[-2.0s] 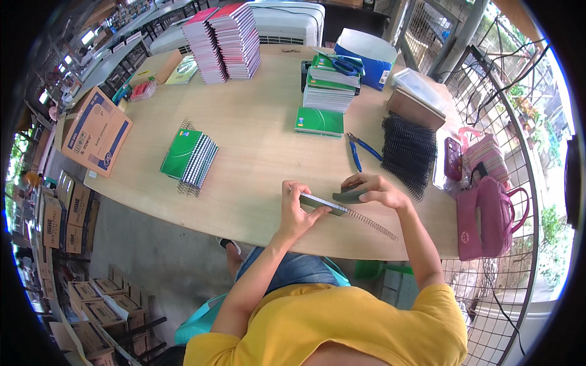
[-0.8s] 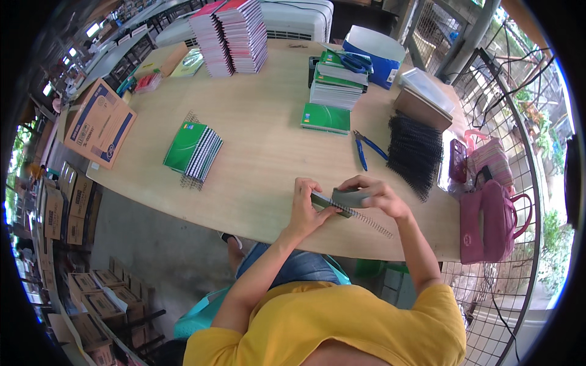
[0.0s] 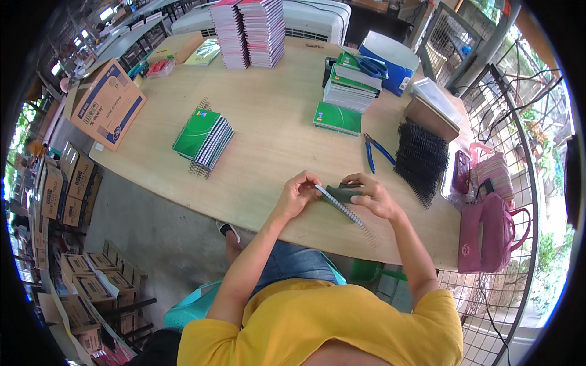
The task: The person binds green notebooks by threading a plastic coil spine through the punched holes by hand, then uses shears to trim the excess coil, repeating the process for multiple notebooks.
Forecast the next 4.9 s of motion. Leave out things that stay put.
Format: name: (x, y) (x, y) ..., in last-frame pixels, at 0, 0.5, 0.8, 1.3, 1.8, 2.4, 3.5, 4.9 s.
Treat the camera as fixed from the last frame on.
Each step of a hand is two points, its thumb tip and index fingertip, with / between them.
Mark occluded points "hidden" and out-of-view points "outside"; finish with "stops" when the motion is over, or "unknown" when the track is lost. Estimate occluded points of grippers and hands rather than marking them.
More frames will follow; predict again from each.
green notebook: (338, 206) (337, 206) (329, 202) (328, 204) (330, 204) (334, 212) (199, 130) (199, 130)
green notebook: (338, 117) (338, 117) (338, 117) (338, 117) (338, 117) (338, 117) (338, 117) (339, 204)
black spiral coil: (346, 210) (343, 203) (338, 193) (341, 195) (344, 194) (346, 203) (211, 135) (211, 135)
blue-handled cutting pliers: (375, 149) (375, 149) (366, 148) (380, 148) (349, 174) (345, 186) (391, 177) (391, 177)
dark curved rubber pad: (343, 193) (336, 184) (342, 186) (342, 186) (342, 186) (342, 186) (344, 181) (346, 163)
left hand: (321, 193)/(318, 186) (317, 193)/(313, 182) (313, 190)/(305, 168) (315, 187)/(301, 150) (321, 186)/(302, 147) (319, 185)/(308, 155) (200, 130)/(186, 117) (330, 203)/(325, 196)
right hand: (360, 201)/(349, 194) (348, 190)/(342, 177) (363, 159)/(371, 144) (367, 156)/(374, 139) (354, 182)/(352, 158) (350, 202)/(346, 176) (351, 202)/(350, 183) (413, 176)/(415, 171)

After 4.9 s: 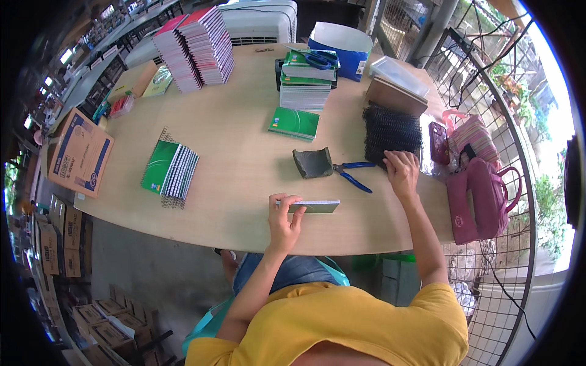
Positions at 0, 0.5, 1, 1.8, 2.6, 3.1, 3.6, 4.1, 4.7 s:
green notebook: (311, 207) (311, 206) (309, 206) (308, 206) (302, 208) (299, 204) (300, 206) (311, 208) (311, 212)
black spiral coil: hidden (355, 196) (353, 199) (349, 203) (342, 208) (339, 209) (338, 214) (329, 210) (323, 213)
dark curved rubber pad: (313, 163) (313, 163) (313, 163) (313, 163) (313, 163) (333, 163) (334, 197) (326, 189) (313, 194)
left hand: (304, 207)/(298, 201) (305, 205)/(298, 201) (302, 204)/(294, 201) (300, 205)/(294, 202) (304, 208)/(293, 202) (309, 207)/(286, 195) (313, 209)/(291, 196) (321, 210)/(295, 196) (291, 199)/(284, 191)
right hand: (386, 159)/(387, 153) (350, 199)/(344, 191) (345, 203)/(341, 198) (332, 205)/(336, 197) (321, 211)/(321, 179) (329, 180)/(331, 166) (344, 201)/(325, 200) (325, 195)/(321, 186) (314, 197)/(310, 192)

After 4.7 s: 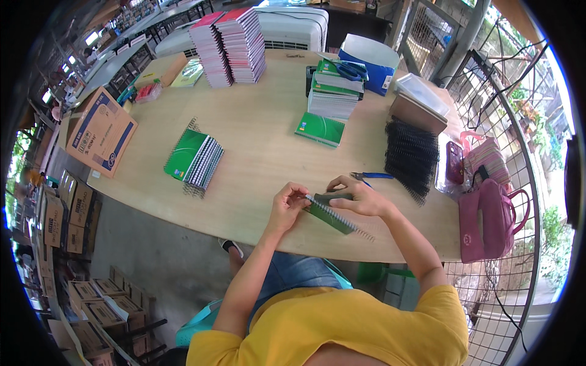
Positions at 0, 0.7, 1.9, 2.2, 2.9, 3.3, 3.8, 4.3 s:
green notebook: (329, 216) (323, 212) (327, 214) (319, 213) (314, 216) (208, 188) (187, 155) (177, 152)
black spiral coil: (341, 218) (329, 202) (327, 195) (331, 201) (326, 203) (214, 179) (196, 155) (188, 158)
blue-handled cutting pliers: (368, 178) (365, 183) (332, 179) (335, 173) (321, 179) (352, 177) (363, 186) (366, 189)
dark curved rubber pad: (333, 199) (320, 190) stops
left hand: (310, 202)/(306, 193) (306, 200)/(293, 170) (314, 193)/(294, 161) (312, 194)/(292, 160) (303, 191)/(286, 165) (209, 158)/(211, 154) (210, 134)/(213, 137) (174, 156)/(176, 148)
right hand: (335, 201)/(330, 196) (365, 190)/(367, 172) (323, 196)/(325, 173) (332, 190)/(333, 166) (335, 184)/(316, 170) (351, 193)/(350, 166) (362, 197)/(366, 171) (222, 121)/(220, 120)

